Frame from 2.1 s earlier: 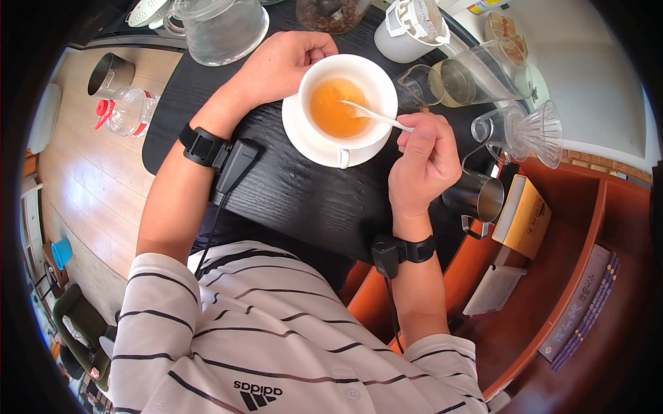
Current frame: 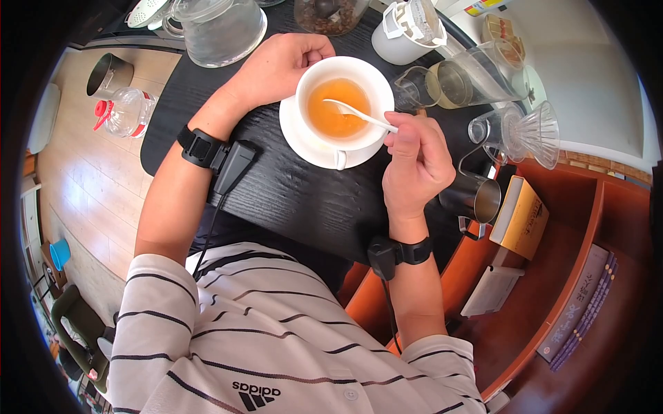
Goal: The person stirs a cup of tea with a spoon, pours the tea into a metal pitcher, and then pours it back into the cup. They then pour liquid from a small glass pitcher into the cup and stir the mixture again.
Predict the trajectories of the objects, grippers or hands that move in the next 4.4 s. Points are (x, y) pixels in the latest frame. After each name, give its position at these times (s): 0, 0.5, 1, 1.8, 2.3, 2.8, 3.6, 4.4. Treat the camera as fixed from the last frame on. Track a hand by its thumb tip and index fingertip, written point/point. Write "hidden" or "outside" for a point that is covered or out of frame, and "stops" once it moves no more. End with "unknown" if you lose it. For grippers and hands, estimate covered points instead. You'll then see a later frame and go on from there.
white spoon: (360, 115) (359, 110) (360, 104) (361, 113) (366, 117) (365, 117) (371, 103) (365, 111)

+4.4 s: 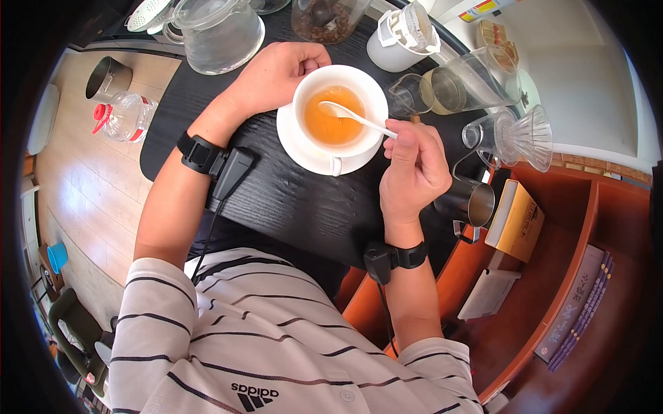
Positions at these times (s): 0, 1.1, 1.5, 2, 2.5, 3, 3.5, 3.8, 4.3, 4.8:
white spoon: (358, 118) (364, 117) (369, 119) (371, 119) (366, 121) (365, 126) (368, 137) (373, 142) (369, 143) (367, 143)
right hand: (393, 127)/(390, 120) (389, 126)/(390, 121) (387, 125)/(391, 118) (388, 124)/(391, 117) (383, 127)/(386, 120) (384, 127)/(386, 125) (381, 136)/(384, 132) (381, 137)/(387, 132) (382, 138)/(389, 130) (378, 140)/(388, 136)

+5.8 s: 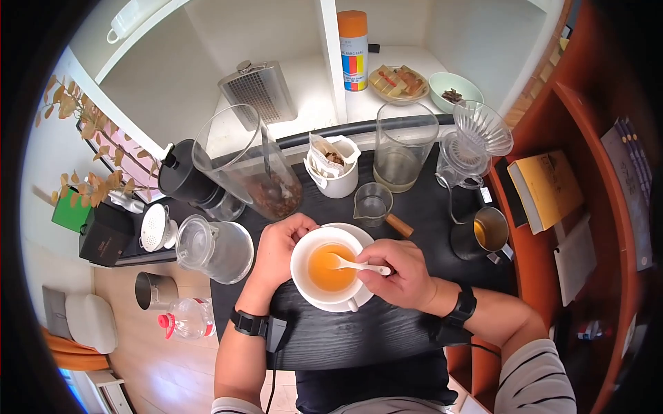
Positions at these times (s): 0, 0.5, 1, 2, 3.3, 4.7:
right hand: (354, 274)/(360, 259) (354, 271)/(360, 256) (354, 272)/(361, 256) (353, 271)/(362, 256) (358, 263)/(362, 250) (357, 261)/(365, 246)

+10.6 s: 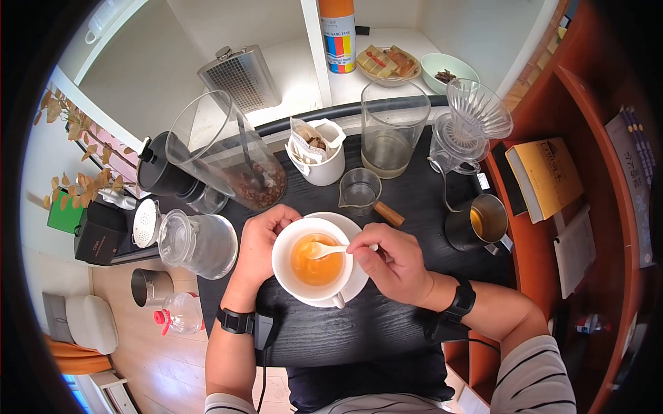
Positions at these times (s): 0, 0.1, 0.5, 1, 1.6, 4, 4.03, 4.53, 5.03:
right hand: (351, 256)/(351, 249) (351, 257)/(350, 250) (350, 259)/(349, 251) (350, 258)/(350, 251) (352, 259)/(350, 253) (352, 247)/(344, 238) (352, 247)/(344, 239) (355, 248)/(348, 241) (356, 250)/(349, 246)

